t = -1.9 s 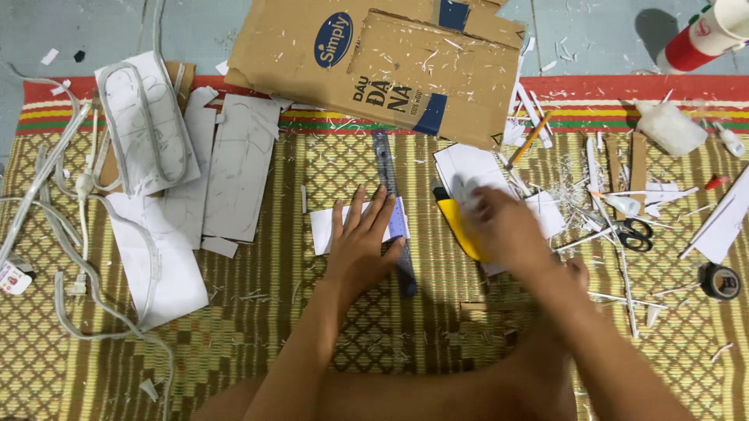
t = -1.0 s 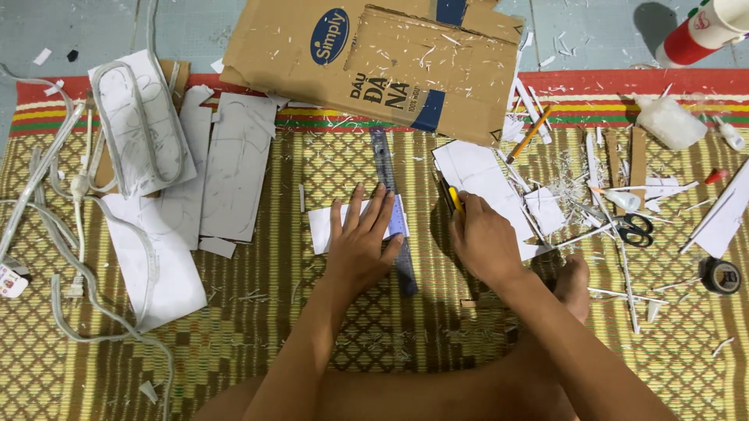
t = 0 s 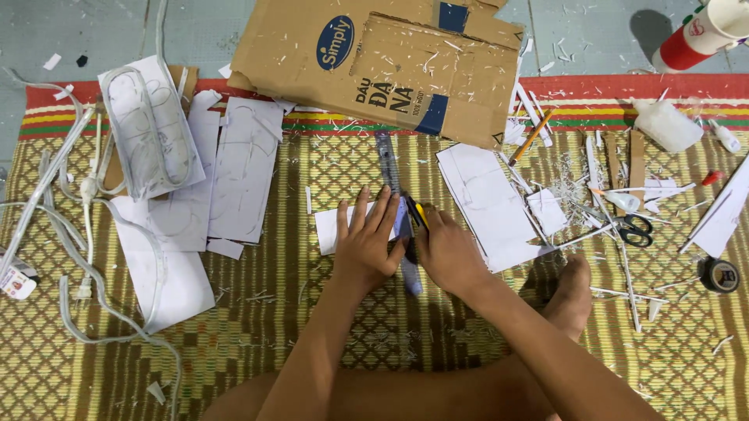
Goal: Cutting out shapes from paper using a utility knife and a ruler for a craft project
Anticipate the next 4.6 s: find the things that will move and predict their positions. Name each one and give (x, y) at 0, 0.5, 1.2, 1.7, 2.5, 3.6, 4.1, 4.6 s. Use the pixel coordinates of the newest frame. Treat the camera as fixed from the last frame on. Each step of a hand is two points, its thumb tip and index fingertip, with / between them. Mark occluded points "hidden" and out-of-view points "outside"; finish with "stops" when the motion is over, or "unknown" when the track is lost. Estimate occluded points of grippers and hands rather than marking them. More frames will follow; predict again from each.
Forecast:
yellow utility knife: (420, 215) (428, 213) (436, 213) (438, 212) (429, 211) (418, 207) stops
right hand: (421, 231)/(426, 220) (426, 229)/(431, 208) (436, 231)/(438, 211) (439, 232)/(441, 210) (431, 226)/(431, 210) (425, 226)/(426, 211) (424, 227)/(429, 212) (425, 232)/(431, 218)

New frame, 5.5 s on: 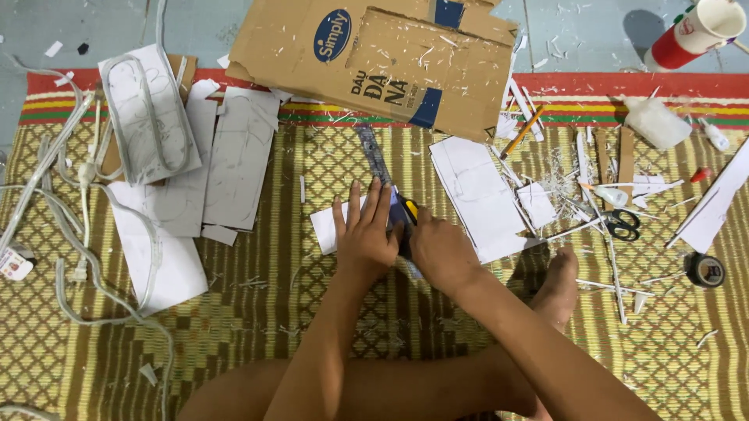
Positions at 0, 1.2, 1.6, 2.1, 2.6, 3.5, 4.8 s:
yellow utility knife: (410, 210) (422, 241) (424, 244) (423, 245) (423, 247) (456, 247) (491, 191)
translucent blue ruler: (390, 202) (392, 204) (391, 204) (391, 207) (390, 207) (393, 199) (421, 171)
small white paper card: (355, 220) (355, 220) (356, 221) (356, 221) (355, 222) (361, 218) (377, 238)
left hand: (402, 224)/(387, 187) (400, 224)/(386, 188) (399, 224)/(386, 189) (399, 224)/(385, 190) (398, 224)/(384, 189) (403, 220)/(384, 184) (373, 207)/(381, 200)
right hand: (418, 234)/(427, 220) (433, 264)/(439, 251) (434, 267)/(440, 247) (433, 272)/(436, 253) (434, 274)/(436, 256) (458, 264)/(453, 250) (455, 209)/(457, 190)

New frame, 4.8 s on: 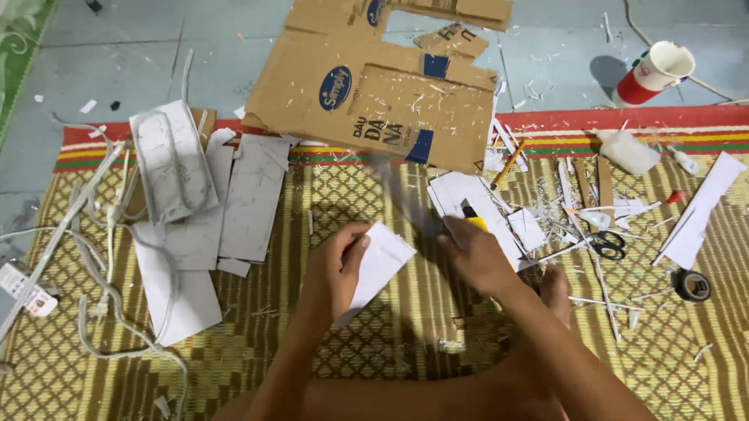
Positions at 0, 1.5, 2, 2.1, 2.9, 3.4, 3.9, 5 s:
yellow utility knife: (474, 221) (480, 232) (479, 238) (481, 239) (502, 241) (457, 267) (492, 262) (450, 280)
translucent blue ruler: (410, 205) (410, 222) (410, 222) (410, 222) (468, 217) (431, 242) (452, 237) (415, 241)
small white paper card: (369, 269) (355, 276) (372, 270) (365, 268) (382, 270) (370, 269) (308, 294) (378, 261)
white sheet with pencil sketches: (470, 210) (470, 210) (470, 210) (470, 210) (462, 224) (406, 249) (389, 265) (323, 256)
left hand: (364, 240)/(371, 233) (357, 249)/(359, 246) (384, 245)/(380, 243) (374, 240)/(371, 238) (393, 245)/(386, 239) (396, 247)/(372, 243) (383, 293)/(369, 235) (407, 249)/(403, 240)
right hand: (441, 239)/(443, 221) (478, 253)/(494, 235) (470, 258)/(484, 239) (465, 256)/(481, 240) (476, 268)/(490, 234) (425, 289)/(442, 268) (461, 284)/(472, 268) (425, 284)/(437, 292)

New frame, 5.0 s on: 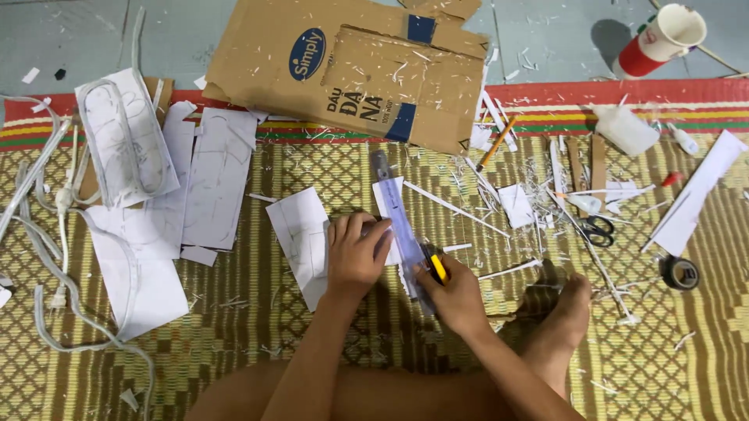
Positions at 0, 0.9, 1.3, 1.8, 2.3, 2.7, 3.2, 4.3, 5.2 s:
yellow utility knife: (437, 268) (435, 263) (439, 264) (438, 264) (448, 263) (449, 262) (452, 263) (413, 248) (404, 246)
left hand: (393, 236)/(388, 226) (401, 249)/(391, 219) (403, 248)/(392, 220) (405, 249)/(394, 223) (404, 248)/(393, 224) (404, 248)/(394, 221) (404, 248)/(395, 222) (396, 254)/(392, 221) (398, 254)/(392, 223)
right hand: (411, 272)/(423, 280) (411, 274)/(425, 271) (416, 275)/(424, 263) (413, 281)/(417, 262) (416, 280)/(418, 260) (416, 280)/(419, 260) (416, 280)/(419, 262) (413, 250)/(417, 238) (412, 254)/(420, 251)

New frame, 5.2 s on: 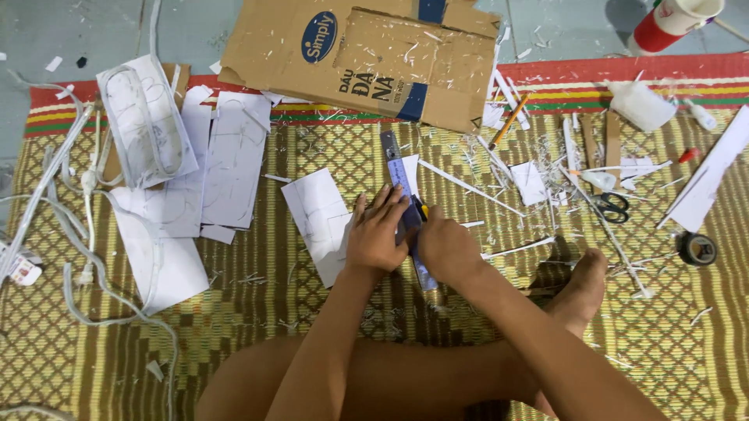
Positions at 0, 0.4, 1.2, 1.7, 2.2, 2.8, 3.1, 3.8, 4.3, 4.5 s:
yellow utility knife: (421, 212) (422, 216) (434, 246) (433, 253) (451, 262) (492, 248) stops
translucent blue ruler: (408, 210) (407, 210) (410, 210) (409, 214) (414, 219) (412, 206) (437, 177) (445, 189) stops
small white paper card: (369, 233) (369, 232) (376, 227) (375, 230) (376, 231) (391, 228) (401, 229) (425, 230) stops
left hand: (412, 232)/(406, 202) (404, 244)/(408, 202) (416, 227)/(408, 199) (415, 225)/(407, 200) (410, 227)/(405, 200) (403, 246)/(390, 197) (411, 258)/(398, 202) (438, 258)/(436, 194) (440, 264)/(433, 196) (427, 258)/(430, 195)
right hand: (427, 232)/(435, 229) (433, 236)/(436, 232) (444, 266)/(448, 262) (447, 272)/(447, 265) (447, 278)/(455, 277) (410, 246)/(432, 214) (447, 221)/(450, 220) (455, 206)/(453, 208) (457, 203)/(456, 209) (457, 205)/(456, 213)

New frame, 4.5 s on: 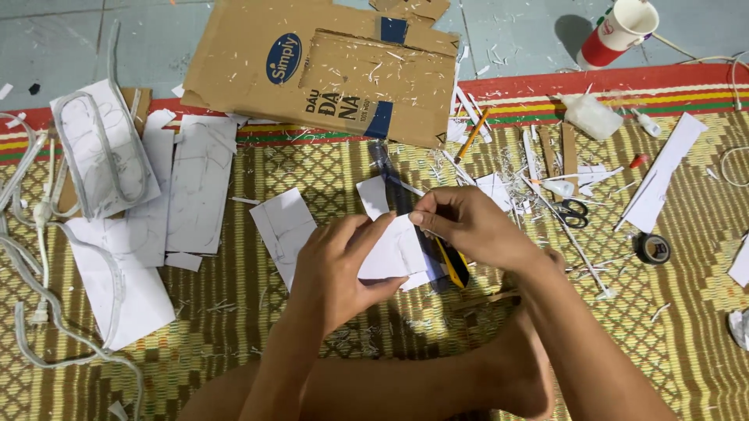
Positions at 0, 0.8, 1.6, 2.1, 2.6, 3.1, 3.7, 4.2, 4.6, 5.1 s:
yellow utility knife: (453, 263) (454, 220) (421, 225) (401, 235) (401, 233) (414, 230) (423, 225) (535, 182) (416, 235) (451, 208)
small white paper card: (391, 249) (373, 236) (366, 232) (361, 234) (360, 233) (357, 240) (362, 242) (346, 231) (359, 236) (354, 234)
left hand: (393, 277)/(392, 216) (379, 245)/(393, 206) (383, 225)/(384, 254) (370, 226)/(380, 233) (374, 226)/(382, 232) (367, 226)/(377, 243) (373, 233)/(382, 242) (363, 222)/(357, 207) (372, 225)/(384, 226) (366, 222)/(374, 214)
right hand: (419, 224)/(419, 233) (451, 245)/(460, 234) (435, 251)/(439, 235) (426, 253)/(414, 226) (423, 253)/(412, 228) (436, 248)/(429, 235) (445, 238)/(430, 212) (546, 200)/(541, 172) (436, 253)/(419, 221) (472, 225)/(457, 202)

